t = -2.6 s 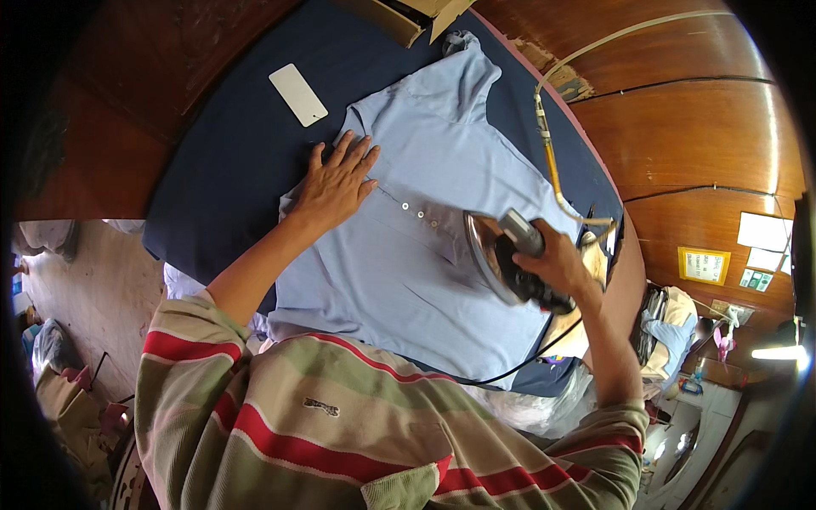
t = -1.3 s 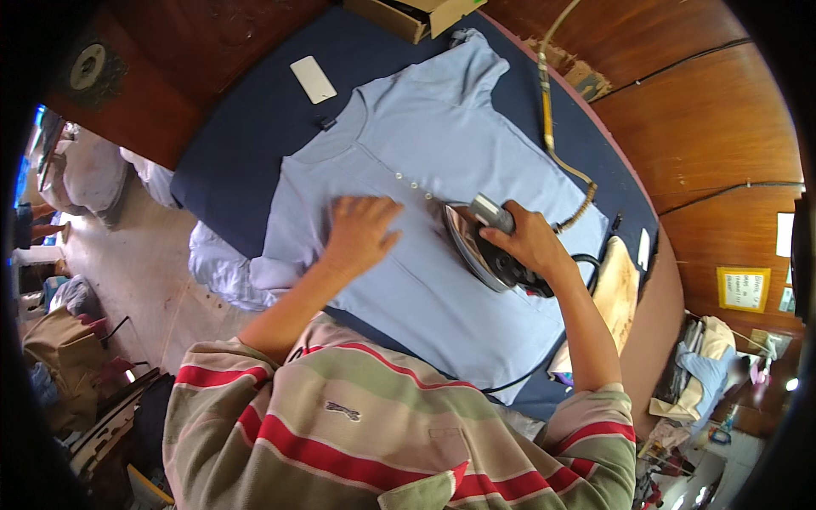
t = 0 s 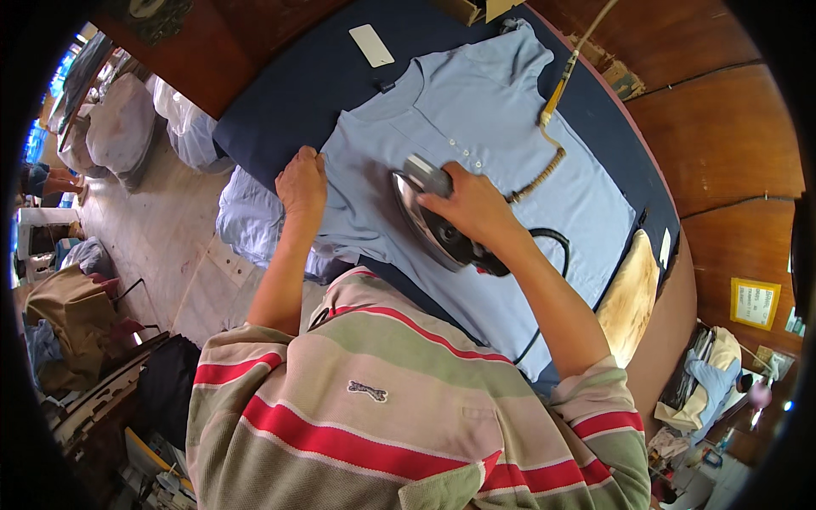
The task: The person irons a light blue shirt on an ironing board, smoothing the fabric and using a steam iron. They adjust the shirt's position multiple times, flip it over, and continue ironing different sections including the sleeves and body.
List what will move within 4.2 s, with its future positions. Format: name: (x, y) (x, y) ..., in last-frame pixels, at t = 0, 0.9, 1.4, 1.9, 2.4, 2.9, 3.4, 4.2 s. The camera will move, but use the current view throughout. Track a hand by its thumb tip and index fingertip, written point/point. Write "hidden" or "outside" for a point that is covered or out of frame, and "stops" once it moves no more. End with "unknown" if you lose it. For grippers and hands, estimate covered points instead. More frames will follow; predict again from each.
steam iron: (441, 222) (390, 168) (379, 162) (361, 175) (441, 234) (488, 253) (492, 253) (391, 201)
light blue buttoned shirt: (472, 172) (479, 182) (469, 213) (463, 222) (479, 180) (473, 185) stops
left hand: (320, 156)/(312, 159) (321, 164)/(312, 159) (318, 169)/(307, 166) (309, 172)/(296, 167) (377, 261)/(385, 252) (359, 241)/(359, 233) (347, 167)/(346, 136) (315, 164)/(308, 169)
right hand: (422, 198)/(444, 179) (355, 141)/(387, 128) (349, 132)/(379, 121) (330, 157)/(353, 135) (431, 216)/(447, 191) (476, 233)/(492, 213) (480, 231)/(501, 217) (367, 175)/(393, 159)

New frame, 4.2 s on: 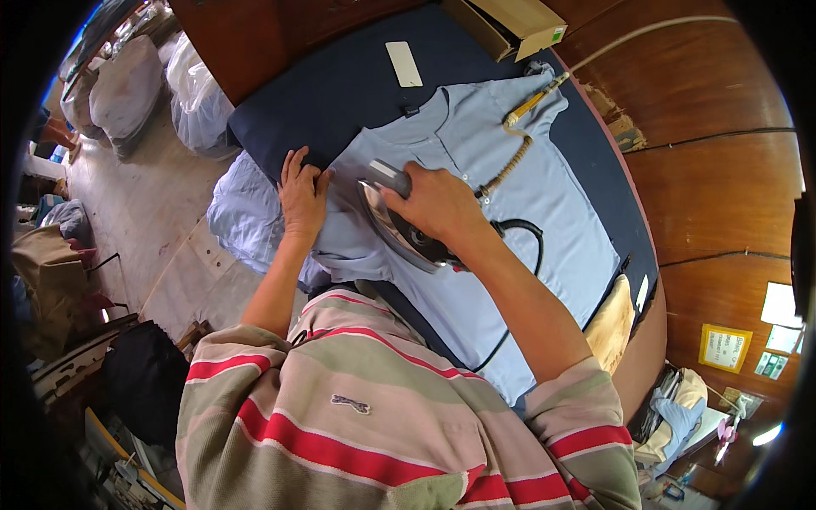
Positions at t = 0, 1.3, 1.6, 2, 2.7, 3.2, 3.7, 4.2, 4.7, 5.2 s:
steam iron: (405, 223) (395, 186) (417, 225) (477, 291) (496, 304) (558, 383) (555, 412) (554, 418) (552, 419) (546, 422)
light blue buttoned shirt: (478, 210) (478, 210) (478, 210) (478, 210) (478, 210) (478, 210) (478, 210) (507, 268) (512, 262) (463, 235)
left hand: (327, 172)/(318, 176) (322, 179)/(317, 179) (319, 180)/(314, 175) (368, 285)/(377, 279) (431, 241)/(440, 231) (520, 329)/(532, 322) (571, 319)/(578, 316) (580, 308)/(585, 310) (587, 292)/(592, 286) (570, 178)/(570, 167)
right hand: (387, 195)/(412, 182) (369, 146)/(397, 140) (398, 198)/(422, 185) (470, 274)/(487, 259) (493, 288)/(506, 272) (570, 377)/(577, 370) (567, 412)/(574, 403) (562, 424)/(570, 415) (560, 426)/(565, 418) (555, 431)/(559, 425)

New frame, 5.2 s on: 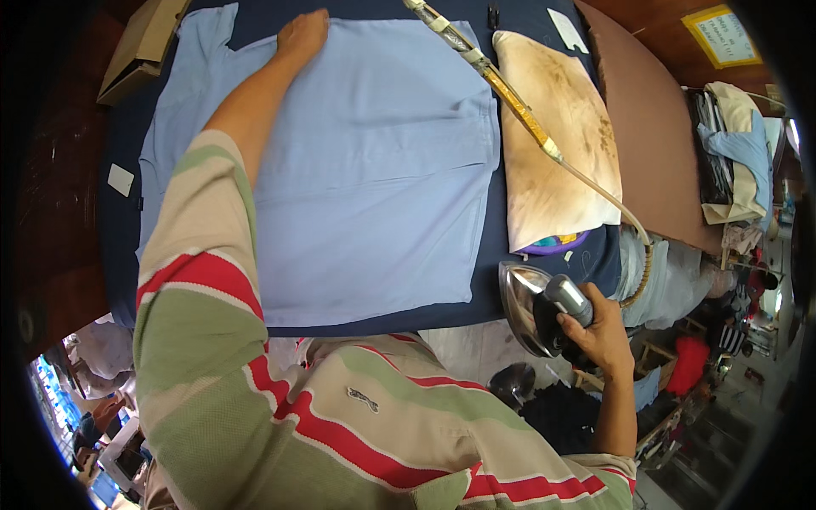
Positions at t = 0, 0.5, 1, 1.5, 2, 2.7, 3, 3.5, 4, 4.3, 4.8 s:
steam iron: (543, 311) (542, 312) (557, 306) (551, 296) (492, 221) (298, 250) (321, 304) (243, 321) (222, 302) (292, 264) (299, 269)
light blue buttoned shirt: (325, 172) (331, 163) (300, 171) (287, 185) (290, 176) (275, 176) stops
left hand: (327, 27)/(321, 19) (381, 57)/(383, 40) (477, 151)/(478, 146) (415, 235)/(421, 210) (461, 287)/(469, 274) (225, 313)/(219, 295) (221, 314)/(217, 301) (220, 315)/(217, 301) (221, 316)/(218, 300) stops
right hand: (560, 320)/(571, 298) (559, 312)/(572, 294) (573, 301)/(585, 287) (567, 288)/(583, 269) (492, 187)/(515, 146) (268, 231)/(288, 194) (307, 302)/(315, 263) (229, 320)/(236, 287) (185, 288)/(201, 252) (272, 256)/(279, 215) (287, 266)/(284, 227)

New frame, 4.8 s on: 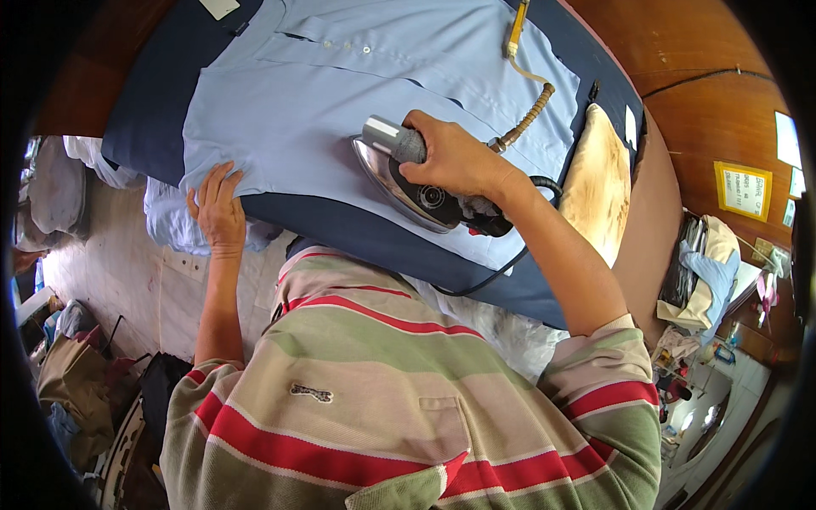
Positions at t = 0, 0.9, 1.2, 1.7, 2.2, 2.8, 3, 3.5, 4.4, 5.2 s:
steam iron: (416, 181) (538, 244) (539, 266) (606, 212) (614, 212) stops
light blue buttoned shirt: (383, 102) (383, 102) (383, 102) (390, 91) (386, 98) (384, 105) (376, 134) (362, 123) (393, 127) (394, 124)
left hand: (230, 195)/(240, 174) (441, 283)/(464, 256) (438, 287)/(461, 268) (206, 133)/(184, 129) (194, 80)/(205, 71) (205, 176)/(202, 165) (167, 211)/(161, 190) (264, 15)/(256, 5) (436, 19)/(436, 16) (463, 37)/(462, 30)
right hand: (404, 172)/(409, 140) (560, 215)/(565, 208) (561, 242)/(566, 225) (627, 188)/(639, 180) (512, 237)/(523, 239) (521, 274)/(523, 260) (489, 312)/(495, 297) (535, 109)/(540, 100) (548, 133)/(562, 123) (525, 82)/(534, 77)

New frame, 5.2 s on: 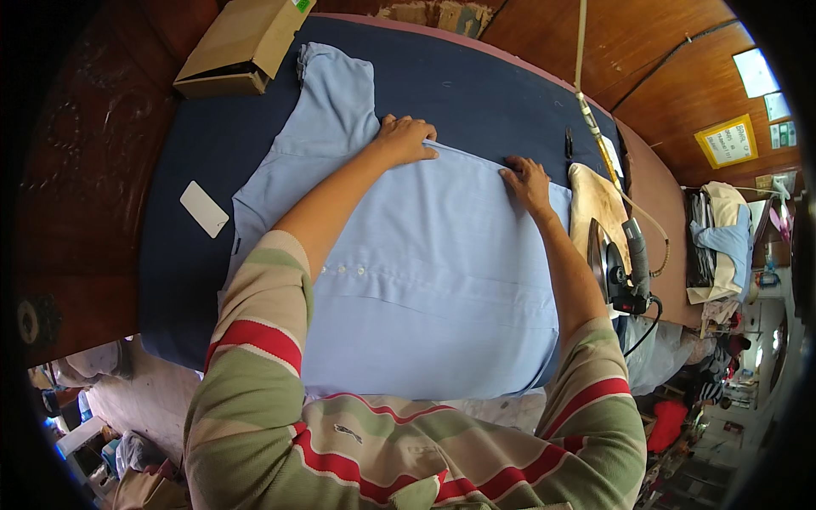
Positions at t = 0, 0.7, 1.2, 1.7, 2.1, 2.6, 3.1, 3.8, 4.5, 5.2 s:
steam iron: (618, 265) (618, 265) (615, 268) (519, 228) (334, 200) (303, 194) (298, 174) (333, 177) (495, 221) (308, 202)
light blue buttoned shirt: (402, 268) (404, 266) (386, 274) (370, 278) (359, 290) (359, 283) (365, 279) (372, 275) (384, 272) (375, 282)
left hand: (431, 154)/(427, 143) (429, 139)/(426, 119) (262, 171)/(251, 169) (235, 219)/(223, 194) (241, 298)/(231, 294) (244, 203)/(236, 190) (256, 189)/(252, 194) (260, 182)/(250, 174) (263, 167)/(254, 165) (250, 183)/(246, 174)
right hand: (502, 172)/(509, 160) (525, 169)/(528, 155) (625, 248)/(629, 242) (534, 206)/(551, 168) (332, 173)/(341, 142) (292, 170)/(298, 145) (271, 139)/(304, 128) (303, 145)/(329, 127) (486, 186)/(504, 175) (274, 183)/(301, 159)

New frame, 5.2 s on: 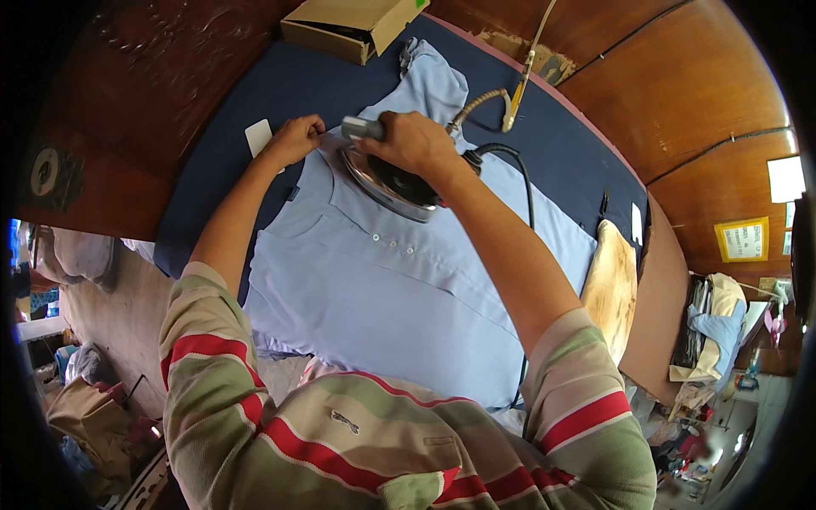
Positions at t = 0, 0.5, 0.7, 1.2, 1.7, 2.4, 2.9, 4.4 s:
steam iron: (388, 173) (378, 162) (392, 186) (392, 186) (412, 196) (432, 196) (402, 190) (481, 272)
left hand: (322, 140)/(321, 131) (323, 139)/(322, 132) (321, 139)/(320, 132) (320, 139)/(320, 131) (331, 155)/(324, 142) (334, 198)/(325, 199) (308, 201)/(303, 202) (363, 216)/(363, 183)
right hand: (364, 146)/(390, 135) (349, 130)/(379, 126) (367, 165)/(393, 152) (366, 168)/(389, 152) (392, 176)/(416, 161) (407, 175)/(434, 159) (384, 176)/(410, 154) (474, 254)/(497, 243)

